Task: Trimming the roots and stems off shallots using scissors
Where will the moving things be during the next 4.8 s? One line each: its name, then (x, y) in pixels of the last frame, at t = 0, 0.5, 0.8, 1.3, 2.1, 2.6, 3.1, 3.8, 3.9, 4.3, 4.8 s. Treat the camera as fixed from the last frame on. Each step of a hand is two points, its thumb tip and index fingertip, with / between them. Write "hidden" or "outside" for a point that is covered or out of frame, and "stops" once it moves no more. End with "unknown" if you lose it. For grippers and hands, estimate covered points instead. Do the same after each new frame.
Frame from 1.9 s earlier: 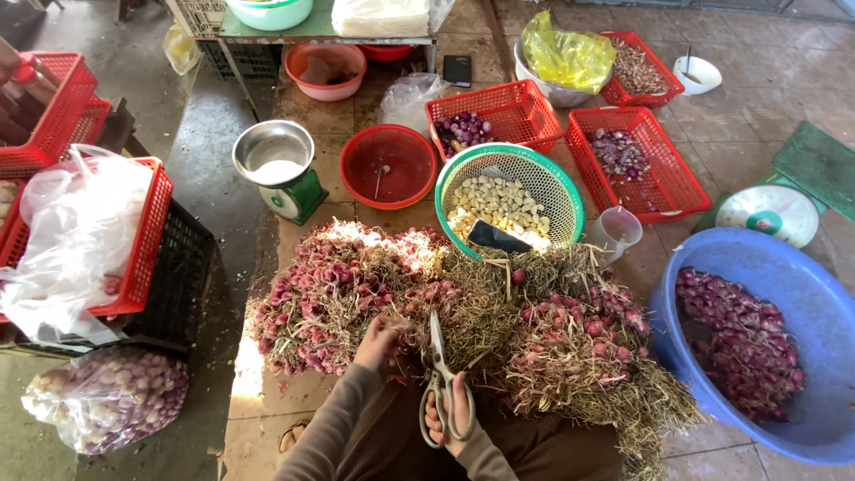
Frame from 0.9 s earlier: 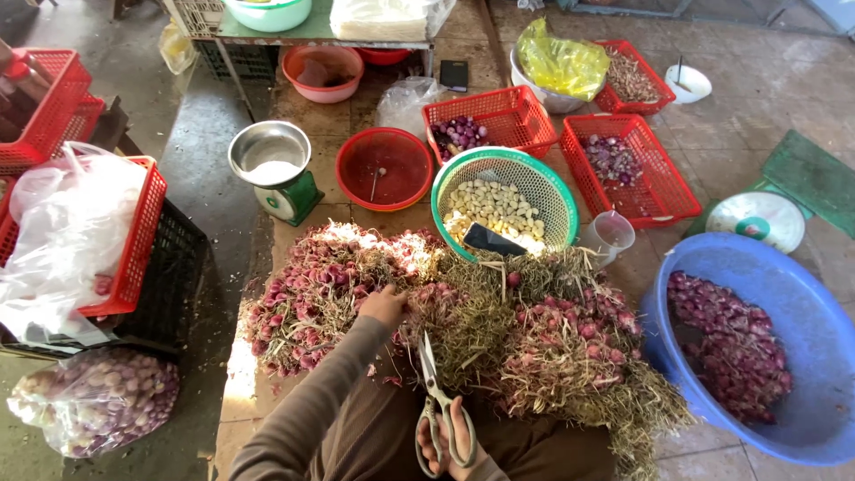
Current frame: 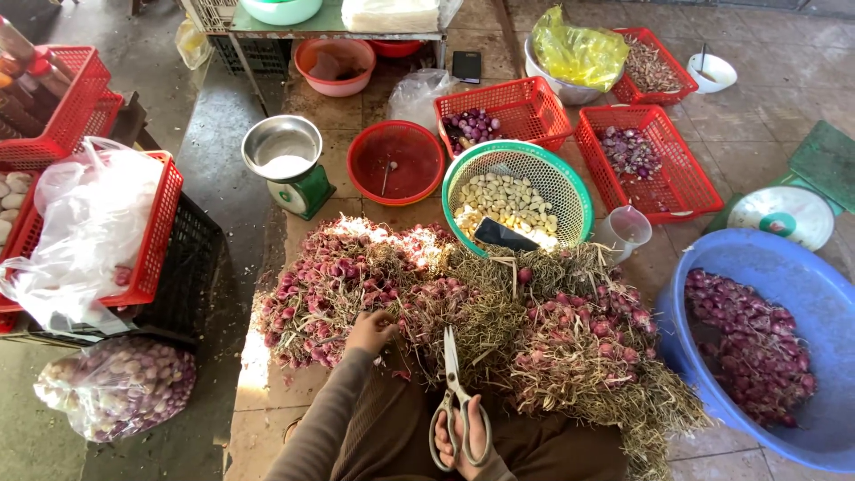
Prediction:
metal scissors with pale handles: (454, 390) (430, 407) (428, 397) (475, 422) (468, 426) (456, 426) (439, 397) (479, 413) (479, 414) (447, 412) (430, 382)
left hand: (399, 329)/(396, 323) (403, 349)/(391, 341) (407, 363)/(403, 360) (541, 311)/(539, 304) (415, 361)/(421, 352) (412, 349)/(406, 336) (400, 374)/(399, 365) (450, 310)/(468, 287) (445, 314)/(451, 299) (413, 332)/(418, 317) (406, 341)/(406, 333)
right hand: (482, 395)/(440, 420) (450, 403)/(418, 440) (448, 388)/(421, 425) (494, 412)/(454, 436) (488, 436)/(463, 470) (482, 424)/(448, 462) (459, 394)/(431, 429) (518, 438)/(465, 457) (514, 436)/(463, 459) (473, 414)/(435, 447) (440, 377)/(428, 412)

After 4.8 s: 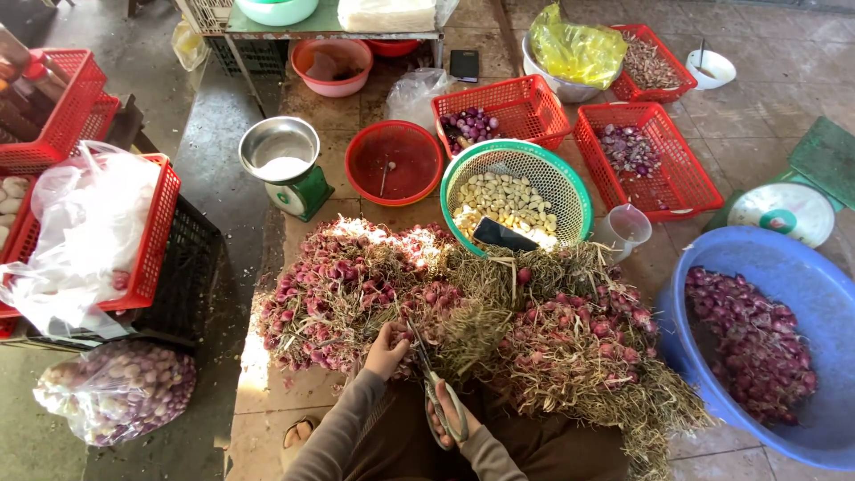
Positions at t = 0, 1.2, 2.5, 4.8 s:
metal scissors with pale handles: (432, 382) (445, 392) (442, 378) (467, 419)
left hand: (407, 341)/(407, 333) (422, 361)/(418, 346) (422, 348)/(421, 342) (610, 278)/(613, 267)
right hand: (441, 376)/(430, 411) (465, 383)/(435, 419) (464, 373)/(433, 406) (488, 425)/(453, 443)

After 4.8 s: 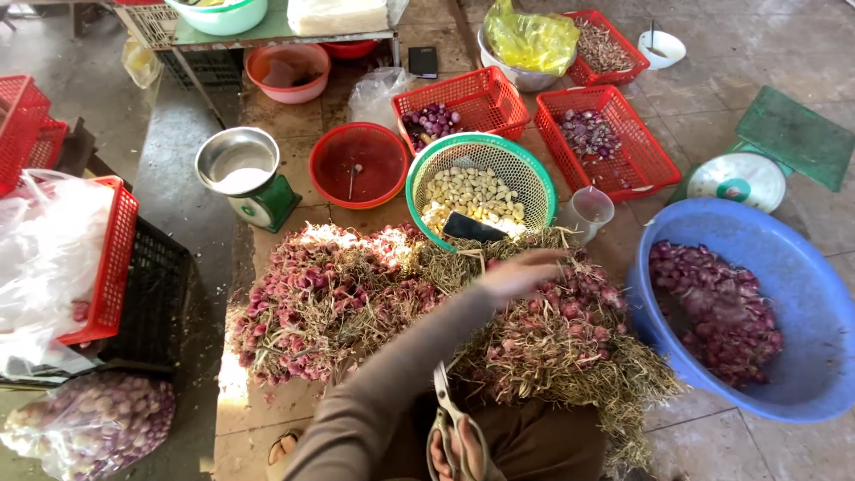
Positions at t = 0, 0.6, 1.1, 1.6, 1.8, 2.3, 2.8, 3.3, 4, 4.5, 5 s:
metal scissors with pale handles: (448, 417) (476, 412) (488, 417) (463, 404) (445, 405) (412, 389) (416, 374) (389, 392) (408, 385) (399, 378) (419, 384)
bunch of shallots with dried stems: (421, 307) (437, 325) (381, 271) (420, 325) stops
left hand: (562, 264)/(567, 252) (427, 336)/(434, 319) (380, 282)/(372, 260) (439, 401)/(438, 384) (402, 325)/(403, 334) (387, 323)/(380, 314) (352, 318)/(352, 319) (362, 344)/(353, 340) (373, 310)/(381, 303) (376, 335)/(374, 341) (386, 343)/(386, 328)
right hand: (468, 420)/(435, 443) (494, 429)/(460, 447) (504, 436)/(472, 451) (480, 422)/(452, 442) (465, 419)/(437, 445) (436, 382)/(397, 418) (435, 373)/(404, 406) (406, 379)/(377, 422) (427, 376)/(397, 414) (420, 364)/(392, 404) (439, 382)/(408, 416)

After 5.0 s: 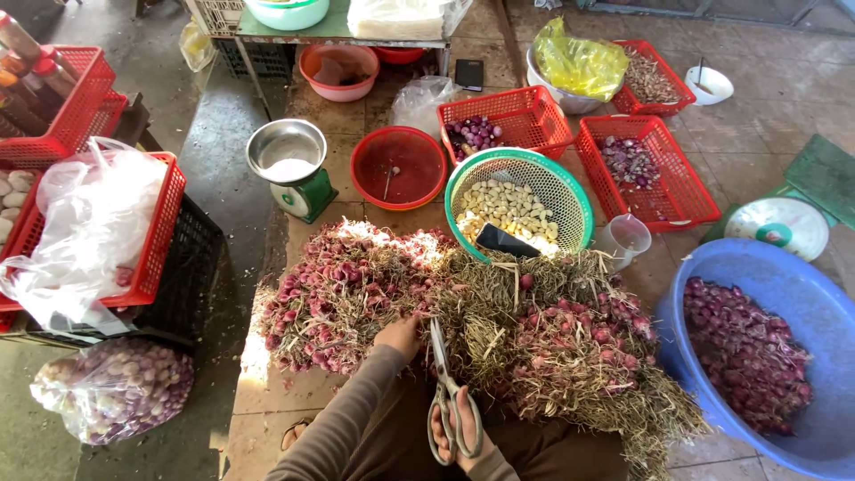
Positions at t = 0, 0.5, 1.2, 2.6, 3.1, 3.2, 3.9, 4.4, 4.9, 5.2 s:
metal scissors with pale handles: (446, 386) (434, 398) (454, 391) (453, 382) (434, 396) (425, 392) (469, 393) (455, 418) (437, 395) (458, 399)
left hand: (418, 342)/(418, 327) (413, 346)/(406, 331) (414, 310)/(417, 310) (408, 325)/(407, 321) (397, 331)/(398, 325) (401, 341)/(399, 335) (407, 352)/(403, 346) (401, 349)/(407, 338) (408, 360)/(403, 356) (449, 333)/(450, 342)
right hand: (467, 387)/(433, 416) (453, 393)/(420, 427) (473, 389)/(440, 420) (471, 386)/(438, 413) (450, 393)/(422, 427) (442, 386)/(414, 421) (489, 397)/(455, 422) (473, 420)/(444, 456) (458, 392)/(433, 427) (479, 403)/(443, 431)

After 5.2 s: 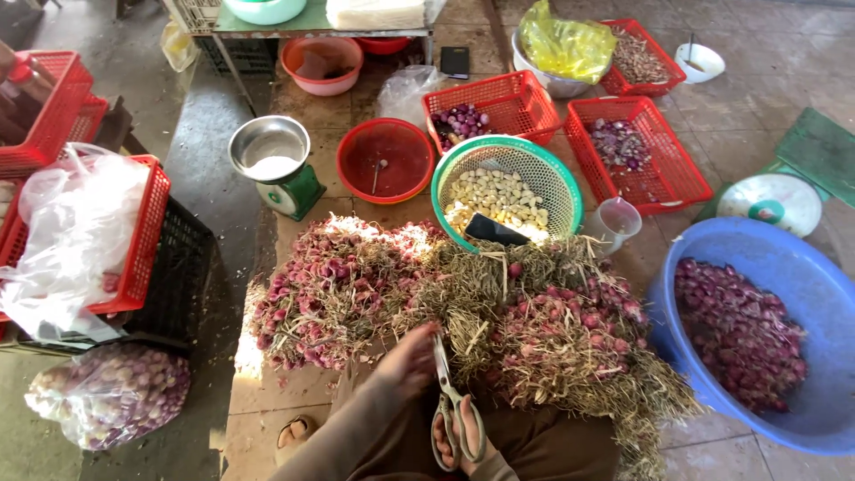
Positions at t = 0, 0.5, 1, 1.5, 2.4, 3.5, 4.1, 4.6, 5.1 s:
metal scissors with pale handles: (449, 391) (468, 416) (482, 410) (488, 412) (465, 405) (452, 391) (413, 386) (423, 396) (416, 407)
bunch of shallots with dried stems: (450, 314) (450, 314) (448, 313) (432, 303) (445, 321) (434, 311) stops
left hand: (432, 328)/(435, 336) (630, 275)/(632, 258) (418, 330)/(437, 307) (388, 276)/(401, 274) (426, 317)/(434, 307) (371, 329)/(371, 331) (387, 346)/(380, 345) (361, 343)/(363, 344) (370, 339)/(374, 341)
right hand: (470, 394)/(435, 424) (486, 412)/(453, 432) (505, 426)/(466, 443) (504, 440)/(474, 454) (482, 421)/(458, 439) (471, 390)/(440, 420) (429, 380)/(403, 416) (437, 395)/(413, 426) (425, 416)/(418, 438)

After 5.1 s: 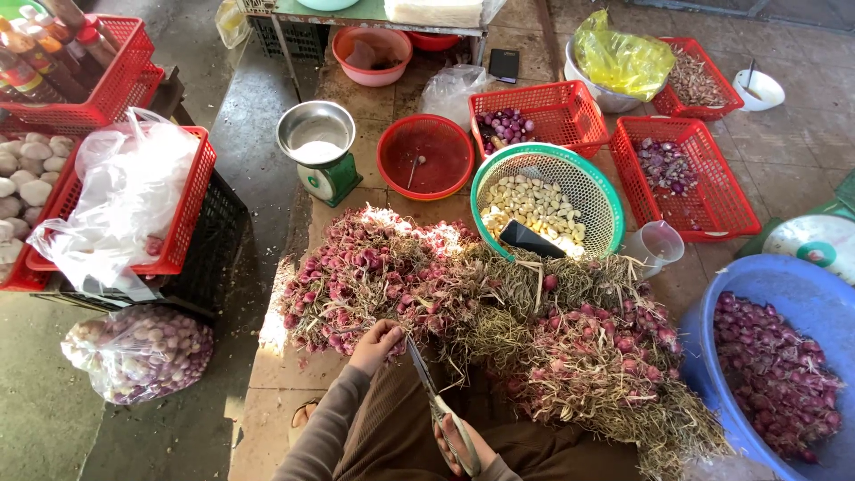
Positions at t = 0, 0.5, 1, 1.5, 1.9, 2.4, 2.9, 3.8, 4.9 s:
metal scissors with pale handles: (437, 404) (435, 406) (453, 396) (455, 400) (429, 379) (437, 369) (431, 378) (477, 409) (440, 377)
bunch of shallots with dried stems: (470, 311) (470, 311) (470, 311) (470, 311) (470, 311) (470, 311) (470, 311) (470, 311) (459, 298)
left hand: (399, 330)/(403, 332) (398, 327)/(401, 329) (375, 322)/(380, 319) (403, 308)/(406, 301) (399, 315)/(390, 317) (408, 330)/(405, 324) (402, 336)/(397, 325) (311, 307)/(299, 285) (410, 314)/(410, 312)
right hand: (446, 413)/(435, 434) (436, 415)/(433, 434) (463, 410)/(447, 432) (468, 412)/(447, 436) (447, 382)/(416, 404) (446, 369)/(435, 400) (444, 382)/(425, 408) (487, 422)/(466, 446) (456, 373)/(425, 403)

